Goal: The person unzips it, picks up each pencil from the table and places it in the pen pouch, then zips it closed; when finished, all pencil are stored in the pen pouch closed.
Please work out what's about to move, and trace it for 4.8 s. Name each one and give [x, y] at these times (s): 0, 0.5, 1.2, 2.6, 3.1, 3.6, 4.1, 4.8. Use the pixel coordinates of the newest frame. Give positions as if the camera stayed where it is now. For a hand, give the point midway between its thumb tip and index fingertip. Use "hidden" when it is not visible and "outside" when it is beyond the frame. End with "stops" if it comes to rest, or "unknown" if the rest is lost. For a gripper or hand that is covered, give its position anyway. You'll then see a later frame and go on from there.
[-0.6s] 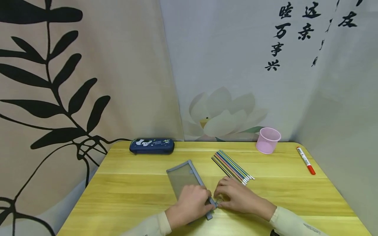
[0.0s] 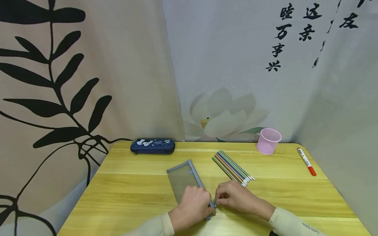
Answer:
gray mesh zipper pouch: [190, 190] [190, 188] [188, 188] [197, 191] [198, 191] [198, 189] [196, 185] [193, 191]
left hand: [206, 210] [203, 205] [202, 199] [211, 214] [213, 211] [211, 207] [205, 199] [202, 186]
right hand: [212, 203] [211, 197] [207, 188] [198, 163] [199, 164] [201, 169] [204, 173] [199, 173]

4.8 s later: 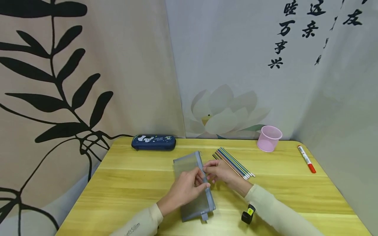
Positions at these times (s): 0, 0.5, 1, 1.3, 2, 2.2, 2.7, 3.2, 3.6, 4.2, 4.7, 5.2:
gray mesh zipper pouch: [194, 187] [196, 188] [196, 188] [197, 188] [194, 188] [194, 188] [198, 188] [195, 190] [188, 192] stops
left hand: [203, 182] [199, 176] [195, 176] [198, 176] [192, 173] [189, 173] [181, 173] [183, 171] [183, 171] [185, 173] stops
right hand: [199, 169] [197, 170] [197, 172] [199, 172] [202, 173] [203, 173] [207, 171] [202, 172] [213, 164] [230, 155] [231, 157] [232, 157]

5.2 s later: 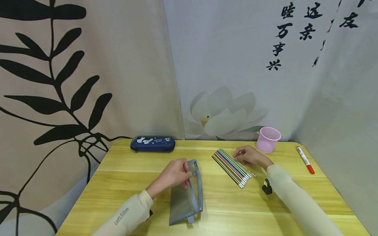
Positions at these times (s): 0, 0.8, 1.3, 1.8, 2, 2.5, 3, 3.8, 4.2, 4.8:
yellow pencil: [240, 163] [244, 163] [244, 164] [233, 163] [225, 173] [206, 188] [199, 189] hidden hidden hidden
right hand: [231, 158] [234, 157] [235, 157] [225, 155] [215, 162] [197, 179] [192, 175] [203, 165] [215, 160] [227, 157]

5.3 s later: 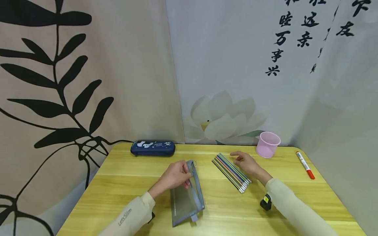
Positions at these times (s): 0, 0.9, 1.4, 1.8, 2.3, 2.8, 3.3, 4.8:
gray mesh zipper pouch: [187, 194] [190, 193] [190, 193] [191, 193] [192, 192] [194, 191] [195, 190] [199, 191]
teal pencil: [236, 168] [236, 168] [235, 167] [236, 167] [238, 168] [236, 163] [217, 179] [203, 180]
left hand: [186, 175] [190, 174] [190, 174] [191, 173] [193, 174] [193, 173] stops
right hand: [229, 159] [227, 162] [228, 162] [229, 162] [230, 162] [228, 158] [209, 172] [206, 167]

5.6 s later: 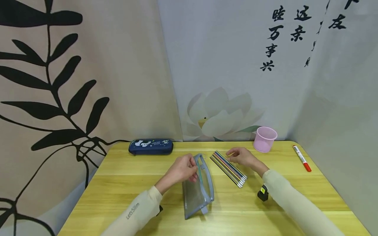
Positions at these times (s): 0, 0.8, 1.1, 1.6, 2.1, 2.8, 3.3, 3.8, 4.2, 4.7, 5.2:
yellow pencil: [233, 164] [233, 164] [234, 163] [235, 164] [236, 165] [224, 169] [211, 179] [207, 179] [204, 180] hidden hidden
right hand: [224, 157] [225, 159] [226, 158] [226, 160] [228, 160] [217, 160] [205, 171] [200, 168] [201, 168] [200, 167] [210, 160]

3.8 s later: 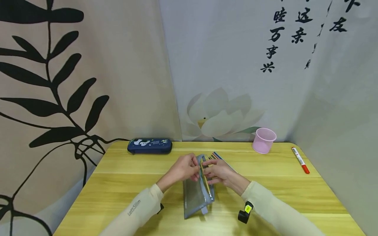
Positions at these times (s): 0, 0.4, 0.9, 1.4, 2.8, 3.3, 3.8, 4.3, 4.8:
right hand: [199, 168] [199, 169] [199, 167] [209, 160] [223, 160] [223, 161] stops

